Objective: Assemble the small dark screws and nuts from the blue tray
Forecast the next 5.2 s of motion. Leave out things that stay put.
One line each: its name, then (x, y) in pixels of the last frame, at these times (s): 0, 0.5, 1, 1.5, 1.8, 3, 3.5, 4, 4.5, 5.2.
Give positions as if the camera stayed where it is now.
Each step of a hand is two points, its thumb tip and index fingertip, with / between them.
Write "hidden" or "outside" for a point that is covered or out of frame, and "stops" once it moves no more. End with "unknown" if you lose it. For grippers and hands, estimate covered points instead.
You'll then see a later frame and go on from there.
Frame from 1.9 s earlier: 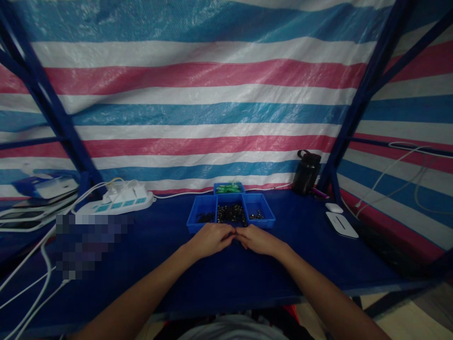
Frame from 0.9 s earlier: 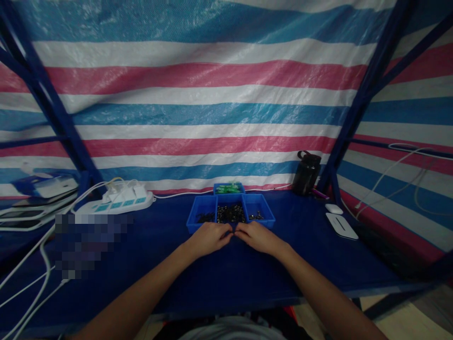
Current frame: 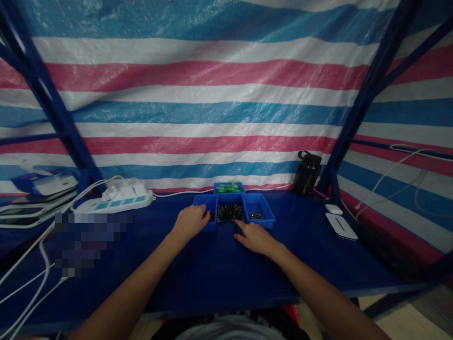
left hand: (209, 212)/(203, 216) (232, 240)/(231, 242) (231, 243)/(227, 246) (229, 241)/(227, 242) (230, 242)/(229, 243) (231, 237)/(229, 237) (229, 237)/(229, 239) (229, 236)/(228, 239) (230, 237)/(228, 237) (231, 236)/(230, 235)
right hand: (236, 236)/(235, 220) (243, 232)/(245, 230) (240, 236)/(240, 233) (235, 242)/(237, 243) (236, 242)/(237, 242) stops

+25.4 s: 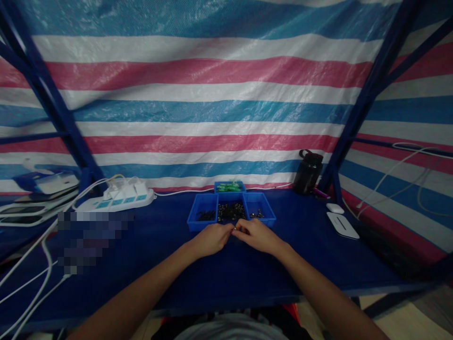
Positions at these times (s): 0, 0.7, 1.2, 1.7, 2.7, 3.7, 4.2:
right hand: (234, 233)/(237, 235) (238, 238)/(238, 240) (237, 240)/(238, 242) (237, 240)/(239, 242) (236, 238)/(237, 239) (236, 237)/(234, 233) (233, 238)/(229, 218)

